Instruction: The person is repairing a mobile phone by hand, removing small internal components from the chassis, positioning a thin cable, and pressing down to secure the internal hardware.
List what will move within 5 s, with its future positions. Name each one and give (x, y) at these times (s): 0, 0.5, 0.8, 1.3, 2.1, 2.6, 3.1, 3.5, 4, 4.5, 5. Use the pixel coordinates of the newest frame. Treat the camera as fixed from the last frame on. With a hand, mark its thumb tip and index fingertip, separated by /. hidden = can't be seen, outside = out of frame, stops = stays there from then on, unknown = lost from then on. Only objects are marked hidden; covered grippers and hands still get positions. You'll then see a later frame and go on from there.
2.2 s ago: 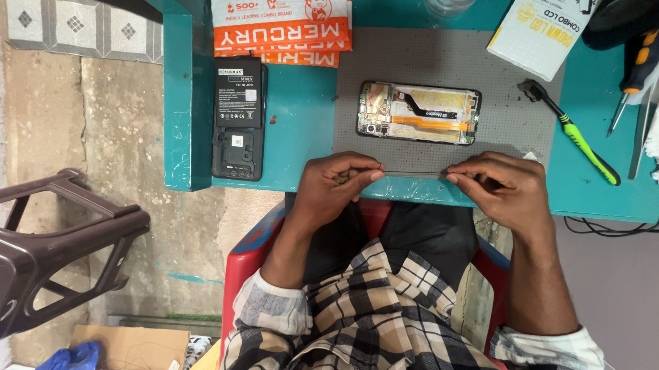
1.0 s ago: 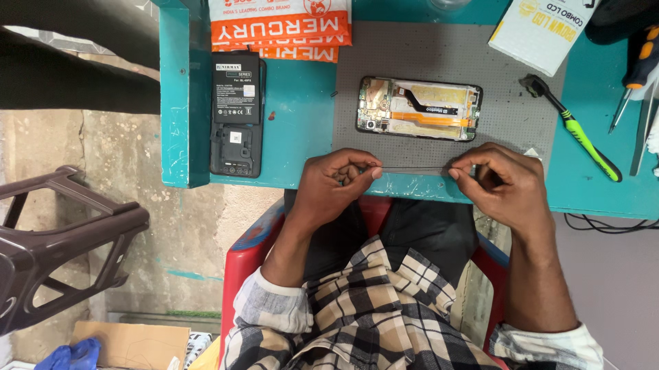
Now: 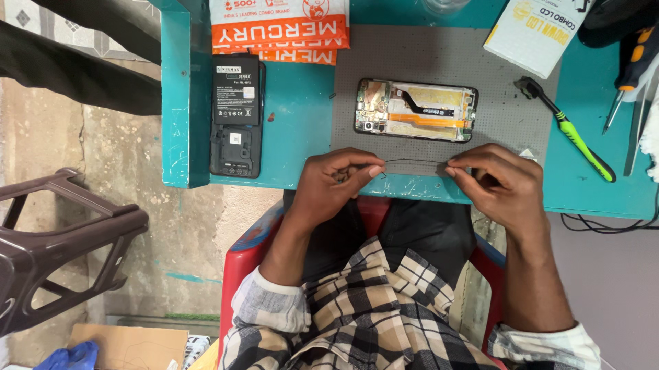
thin black antenna cable: (413, 159) (423, 140) (427, 140) (424, 135) stops
left hand: (378, 171)/(381, 164) (387, 161)/(393, 148) (392, 146)/(391, 137) (391, 135)/(387, 126) (392, 128)/(386, 121) stops
right hand: (449, 170)/(454, 163) (458, 156)/(464, 149) (467, 145)/(473, 137) (461, 138)/(469, 129) (466, 132)/(472, 121) (465, 133)/(471, 124) stops

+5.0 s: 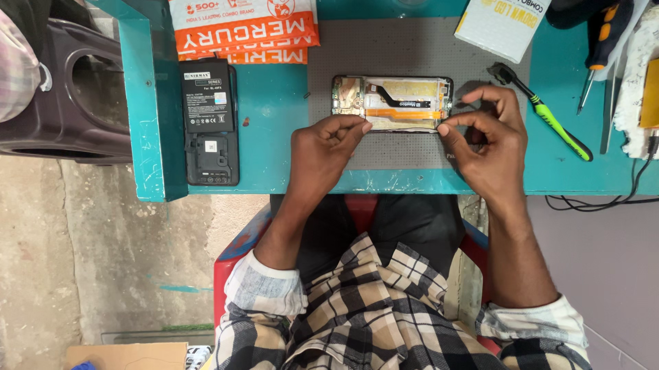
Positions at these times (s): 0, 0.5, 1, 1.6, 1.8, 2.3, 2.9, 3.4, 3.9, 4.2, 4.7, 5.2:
left hand: (366, 126)/(363, 120) (367, 128)/(364, 122) (367, 128)/(365, 122) (366, 124)/(357, 112) (375, 132)/(371, 111) (385, 143)/(391, 125) stops
right hand: (441, 129)/(446, 121) (442, 129)/(448, 121) (438, 127)/(448, 125) (435, 126)/(449, 119) (436, 126)/(446, 117) (436, 126)/(444, 116) (420, 140)/(416, 129) (413, 140)/(406, 135) (415, 141)/(409, 133) (429, 138)/(422, 127) (439, 136)/(435, 126) (432, 141)/(443, 120)

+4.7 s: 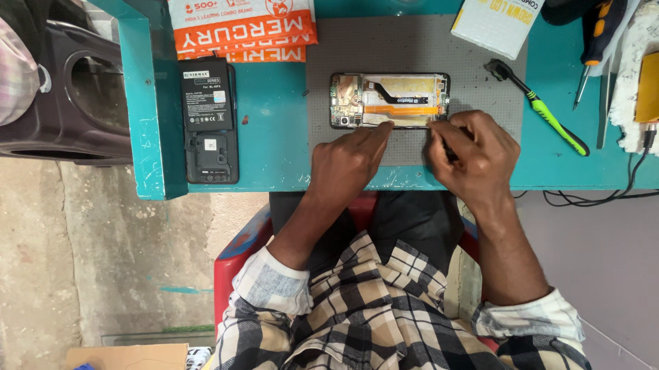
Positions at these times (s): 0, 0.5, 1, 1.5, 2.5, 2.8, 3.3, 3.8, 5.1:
left hand: (385, 139)/(389, 123) (385, 140)/(389, 123) (385, 141)/(389, 123) (401, 142)/(412, 119) (402, 141)/(411, 125) (403, 141)/(412, 124) (404, 141)/(412, 124) (406, 141)/(412, 125) (399, 141)/(411, 125)

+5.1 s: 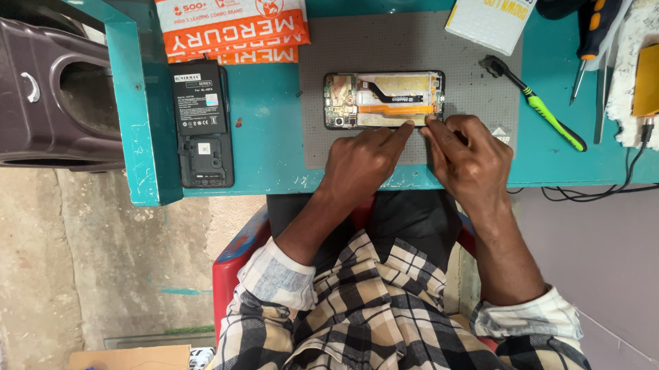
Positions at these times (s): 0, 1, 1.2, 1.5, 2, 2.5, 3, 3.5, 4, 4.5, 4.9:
left hand: (395, 140)/(408, 123) (397, 139)/(407, 122) (401, 140)/(408, 123) (406, 138)/(407, 124) (333, 113)/(337, 95) (359, 137)/(349, 96) (354, 137)/(359, 127) (356, 135)/(364, 120) (357, 140)/(361, 130) (359, 139)/(370, 122) (360, 144)/(367, 131)
right hand: (426, 132)/(431, 121) (423, 132)/(430, 122) (420, 134)/(429, 123) (424, 133)/(430, 122) (429, 131)/(432, 128) (428, 131)/(431, 128) (428, 132)/(432, 127) (427, 133)/(433, 130) (432, 131)/(438, 127) (442, 130)/(442, 124) (436, 123)/(442, 119)

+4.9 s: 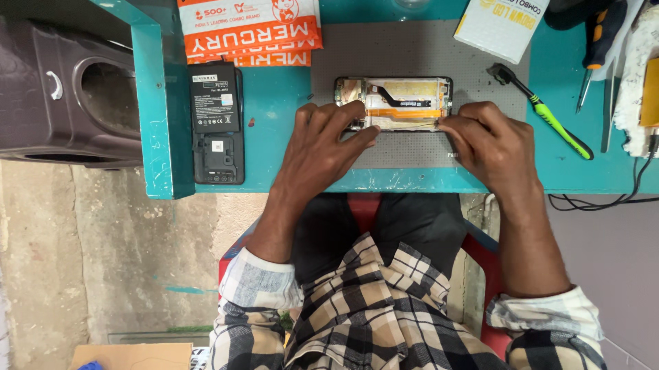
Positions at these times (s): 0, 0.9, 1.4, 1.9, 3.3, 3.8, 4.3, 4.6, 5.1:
left hand: (367, 145)/(374, 133) (360, 144)/(369, 134) (358, 143)/(366, 133) (358, 143)/(366, 133) (356, 138)/(368, 122) (360, 137)/(366, 124) stops
right hand: (442, 127)/(447, 123) (434, 137)/(439, 136) (463, 116)/(470, 107) (438, 141)/(451, 119) (445, 124)/(443, 120) (440, 132)/(438, 126) (443, 135)/(436, 127) (445, 129)/(445, 123) (443, 129)/(442, 123)

